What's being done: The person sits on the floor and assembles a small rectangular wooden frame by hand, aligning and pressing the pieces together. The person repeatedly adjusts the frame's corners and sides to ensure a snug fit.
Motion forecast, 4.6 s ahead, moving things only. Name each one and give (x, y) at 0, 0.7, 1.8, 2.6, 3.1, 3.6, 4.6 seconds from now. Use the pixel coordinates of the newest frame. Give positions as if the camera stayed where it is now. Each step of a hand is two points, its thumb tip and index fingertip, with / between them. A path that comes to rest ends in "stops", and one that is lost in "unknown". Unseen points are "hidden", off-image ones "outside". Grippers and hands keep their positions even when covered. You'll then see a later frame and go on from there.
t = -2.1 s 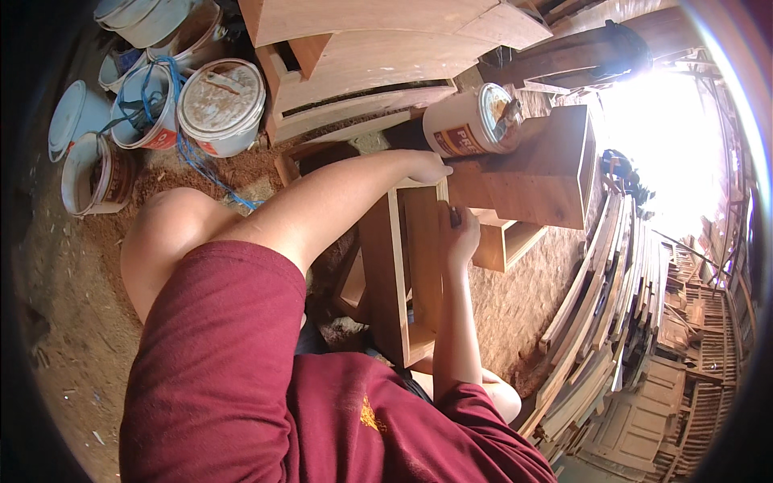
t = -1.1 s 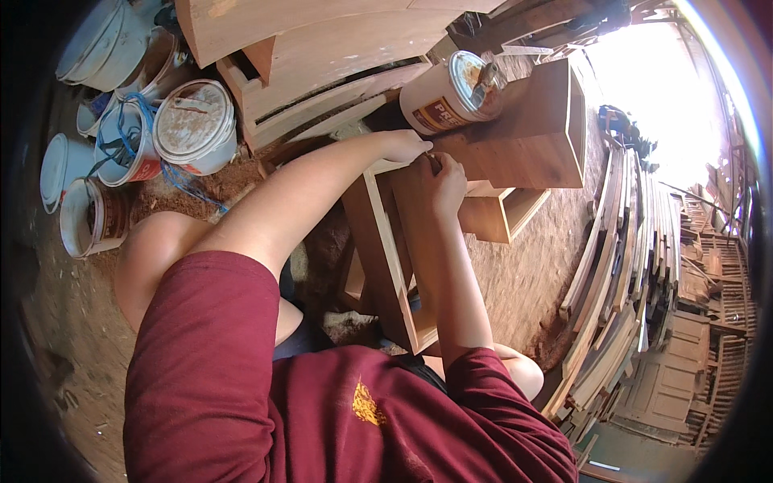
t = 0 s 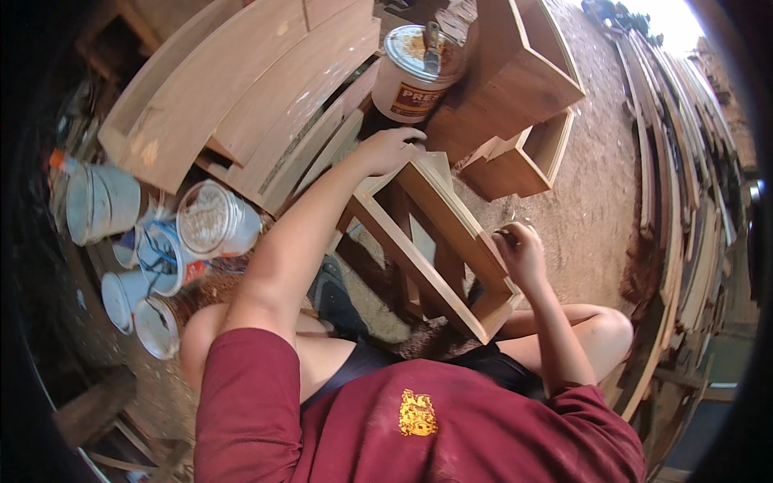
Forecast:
small rectangular wooden frame: (432, 246) (428, 238) (448, 246) (451, 245) stops
small folded piece of sandpaper: (504, 243) (489, 232) (477, 208) (476, 208) (454, 171) (456, 175) (452, 169)
left hand: (425, 154)/(419, 133) (407, 143)/(399, 157) (440, 151)/(421, 152) (444, 148)/(420, 150) (440, 134)/(419, 145) (435, 133)/(422, 148) (435, 135)/(424, 149)
right hand: (498, 237)/(502, 231) (485, 220)/(481, 226) (466, 206)/(471, 201) (470, 202)/(483, 207) (440, 169)/(453, 167) (443, 172)/(451, 168) (439, 163)/(449, 160)

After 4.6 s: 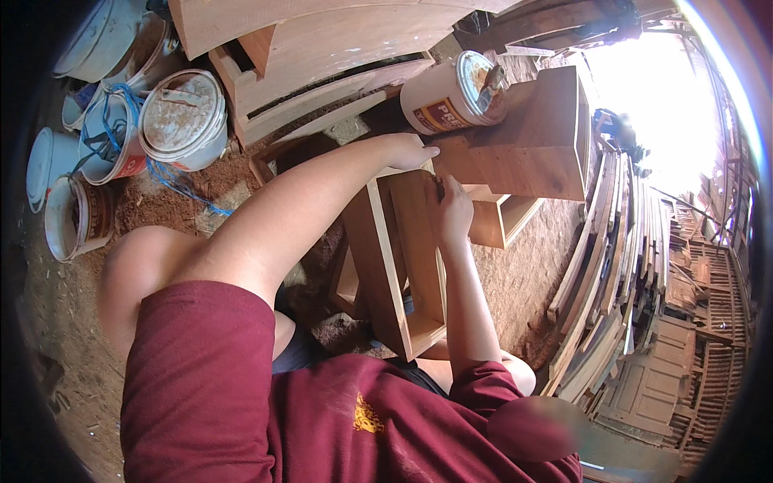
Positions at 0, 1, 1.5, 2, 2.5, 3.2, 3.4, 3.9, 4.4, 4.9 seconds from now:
small rectangular wooden frame: (405, 260) (400, 258) (400, 256) (398, 257) (398, 258) (391, 251) stops
small folded piece of sandpaper: (440, 190) (440, 229) (431, 178) (434, 169) (436, 171) (432, 182) (429, 177) (426, 164) stops
left hand: (438, 151)/(415, 156) (440, 151)/(413, 150) (435, 148)/(414, 145) stops
right hand: (431, 179)/(440, 180) (435, 223)/(440, 220) (427, 176)/(431, 171) (425, 170)/(436, 164) (426, 172)/(439, 168) (423, 188)/(432, 184) (421, 181)/(430, 178) (418, 173)/(429, 168) stops

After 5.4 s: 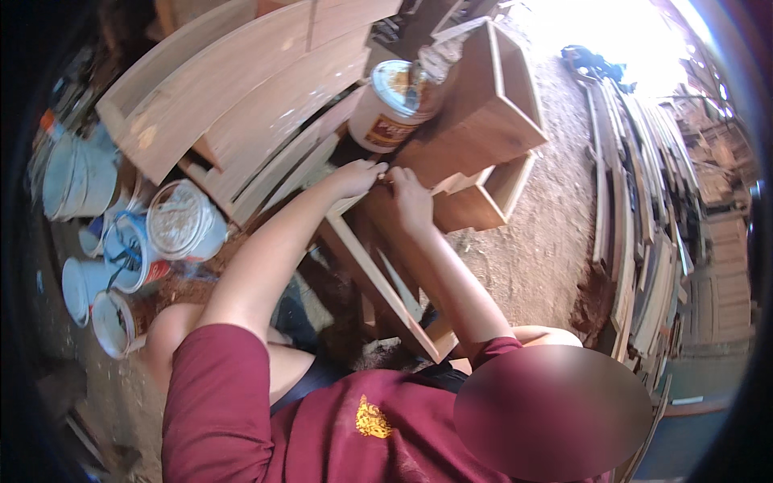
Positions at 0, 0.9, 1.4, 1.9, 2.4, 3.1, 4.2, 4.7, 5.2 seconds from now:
small rectangular wooden frame: (389, 268) (395, 266) (393, 266) (392, 268) (386, 266) (382, 262) (384, 221) (373, 195) (392, 217)
small folded piece of sandpaper: (385, 180) (405, 209) (405, 207) (396, 196) (416, 225) (387, 194) hidden hidden hidden
left hand: (387, 165)/(376, 169) (386, 166)/(375, 165) (389, 165)/(374, 170) (384, 168)/(376, 165) (386, 165)/(373, 167) (376, 166)/(368, 171) (394, 164)/(380, 178) (389, 156)/(373, 163) (402, 176)/(389, 167)
right hand: (381, 186)/(391, 181) (398, 214)/(406, 208) (398, 207)/(404, 201) (391, 200)/(396, 193) (410, 227)/(415, 224) (381, 198)/(386, 193) (390, 162)/(379, 161) (358, 155)/(351, 155) (376, 175)/(371, 171)

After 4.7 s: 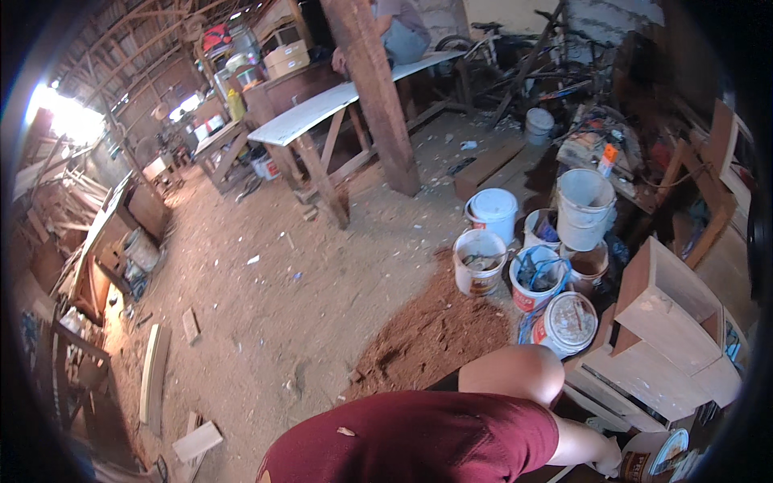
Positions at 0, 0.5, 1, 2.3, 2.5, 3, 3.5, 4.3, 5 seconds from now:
small rectangular wooden frame: (580, 475) outside outside outside outside outside outside outside outside
small folded piece of sandpaper: hidden hidden outside (594, 482) outside (597, 482) outside outside outside
left hand: (613, 476)/(606, 466) outside/(599, 480) (610, 477)/(602, 472) (611, 475)/(602, 469) (611, 476)/(601, 471) (612, 477)/(602, 472) (611, 479)/(601, 474) (611, 479)/(599, 476) (579, 482)/(595, 477)
right hand: (618, 453)/(617, 447) (605, 471)/(606, 467) outside (590, 482)/(595, 482) outside (595, 482)/(599, 481) outside outside outside

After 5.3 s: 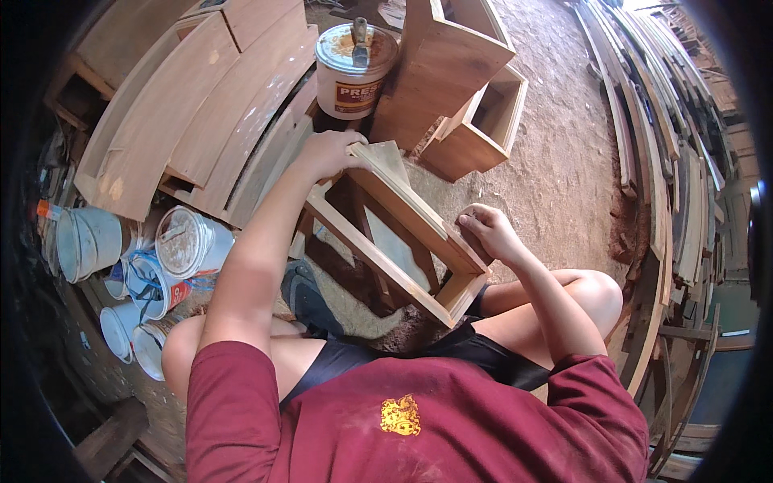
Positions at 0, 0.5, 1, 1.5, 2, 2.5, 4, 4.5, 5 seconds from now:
small folded piece of sandpaper: (469, 234) (449, 228) (446, 219) (442, 228) (443, 232) (442, 234) (395, 228) (358, 248) (327, 239)
left hand: (368, 156)/(359, 144) (348, 135)/(355, 151) (363, 143)/(361, 152) (349, 164)/(355, 141) (349, 161)/(357, 147) (346, 127)/(351, 143) (368, 198)/(349, 187) (376, 193)/(359, 186) (378, 186)/(358, 184)
right hand: (459, 218)/(459, 220) (443, 219)/(441, 221) (432, 229)/(442, 226) (432, 246)/(439, 221) (437, 249)/(444, 224) (439, 243)/(445, 231) (388, 233)/(399, 231) (356, 252)/(365, 246) (326, 245)/(333, 242)

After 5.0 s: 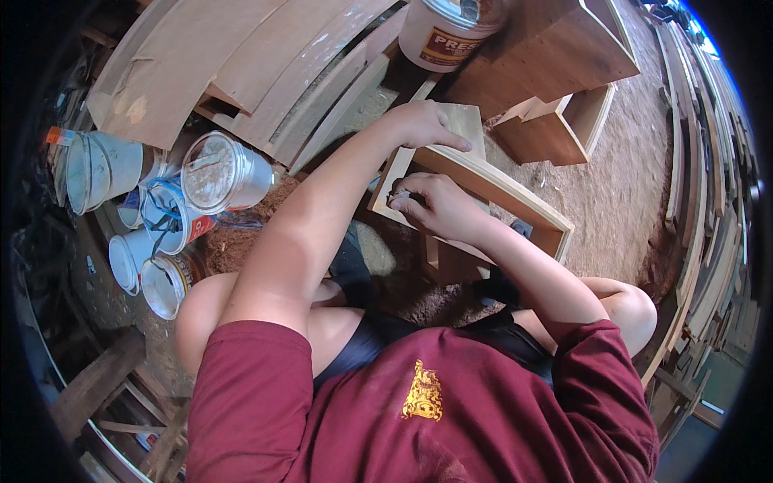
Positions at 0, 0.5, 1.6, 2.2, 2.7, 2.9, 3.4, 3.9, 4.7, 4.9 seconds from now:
small folded piece of sandpaper: (399, 198) (393, 196) (444, 218) (482, 240) (485, 244) (487, 248) (478, 243) (406, 204) (388, 184) (414, 203)
left hand: (465, 153)/(439, 143) (464, 154)/(437, 142) (464, 151)/(434, 135) (458, 139)/(420, 126) (451, 132)/(414, 128) (449, 130)/(411, 128) (424, 122)/(410, 123) (436, 119)/(425, 126) stops
right hand: (398, 205)/(403, 202) (398, 207)/(402, 201) (443, 222)/(449, 218) (482, 243)/(485, 239) (486, 248)/(485, 242) (488, 253)/(491, 247) (478, 247)/(481, 241) (412, 208)/(422, 203) (395, 195)/(403, 188) (417, 208)/(430, 203)

